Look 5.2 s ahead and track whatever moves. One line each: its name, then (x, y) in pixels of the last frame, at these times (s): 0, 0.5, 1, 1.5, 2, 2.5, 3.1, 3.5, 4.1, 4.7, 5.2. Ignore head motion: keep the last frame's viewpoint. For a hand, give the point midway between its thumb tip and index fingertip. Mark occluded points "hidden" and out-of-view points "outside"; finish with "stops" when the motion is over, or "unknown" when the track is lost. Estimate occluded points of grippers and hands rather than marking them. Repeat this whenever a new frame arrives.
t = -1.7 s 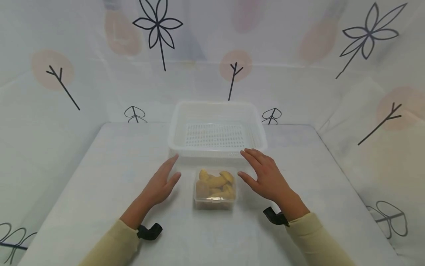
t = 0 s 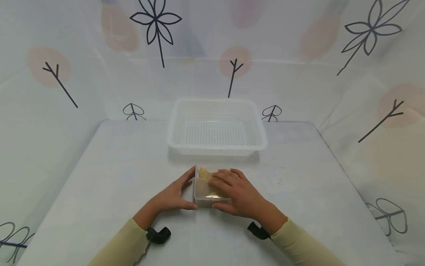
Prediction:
clear hinged plastic box lid: (214, 183) (214, 183) (214, 183) (213, 183) (213, 183) (213, 175) (213, 161) (214, 154) (214, 149) stops
right hand: (217, 195) (215, 195) (215, 194) (217, 197) (220, 195) (219, 185) (219, 163) (222, 144) (228, 135) (228, 135) (230, 137)

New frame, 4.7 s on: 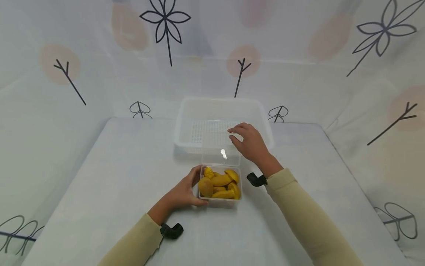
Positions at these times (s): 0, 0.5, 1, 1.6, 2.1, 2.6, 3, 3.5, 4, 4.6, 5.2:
yellow mushroom: (228, 193) (228, 193) (228, 193) (228, 193) (228, 193) (228, 193) (228, 194) (228, 194) (227, 193) (226, 187) (232, 169)
right hand: (235, 135) (238, 137) (235, 151) (237, 171) (239, 186) (239, 195) (238, 196) (238, 196) (236, 191) (237, 182) (243, 163)

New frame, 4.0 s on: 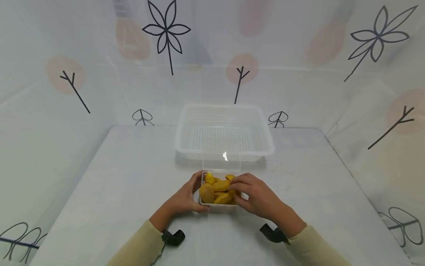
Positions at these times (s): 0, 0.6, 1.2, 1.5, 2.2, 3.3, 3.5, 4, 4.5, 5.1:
yellow mushroom: (227, 197) (226, 192) (232, 174) (236, 165) (244, 141) (245, 116) (244, 115) (243, 118) (242, 127) (238, 135)
right hand: (237, 195) (237, 186) (242, 168) (247, 156) (257, 132) (261, 110) (259, 108) (256, 113) (255, 122) (250, 128)

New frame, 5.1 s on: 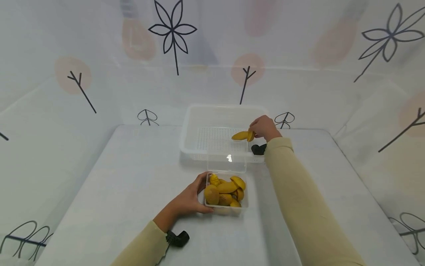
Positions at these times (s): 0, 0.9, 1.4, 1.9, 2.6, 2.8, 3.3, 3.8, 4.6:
yellow mushroom: (244, 136) (248, 145) stops
right hand: (256, 129) (258, 129) (259, 129) (260, 132) (259, 145) (256, 151) (248, 167) (244, 178) (241, 188)

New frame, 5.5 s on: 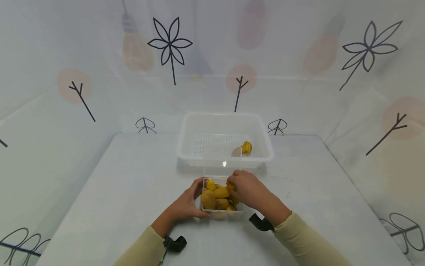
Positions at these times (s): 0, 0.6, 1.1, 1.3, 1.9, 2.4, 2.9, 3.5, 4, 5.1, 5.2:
yellow mushroom: (225, 191) (225, 191) (227, 189) (227, 189) (230, 180) (229, 164) (229, 148) (231, 134) (232, 132) (228, 141) (227, 143)
right hand: (236, 189) (235, 185) (238, 185) (240, 185) (243, 173) (242, 157) (242, 142) (244, 129) (245, 128) (238, 135) (237, 136)

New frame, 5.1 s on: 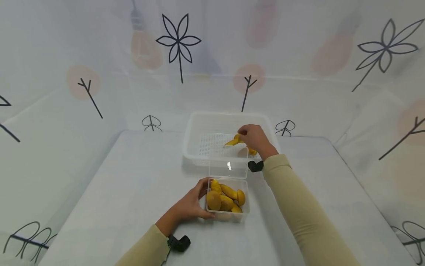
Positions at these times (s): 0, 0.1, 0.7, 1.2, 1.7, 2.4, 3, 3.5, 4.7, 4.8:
yellow mushroom: (234, 141) (233, 143) (234, 150) (241, 152) stops
right hand: (245, 135) (244, 136) (242, 144) (246, 144) (250, 141) (258, 140) (253, 147) (239, 162) (216, 197) (216, 200)

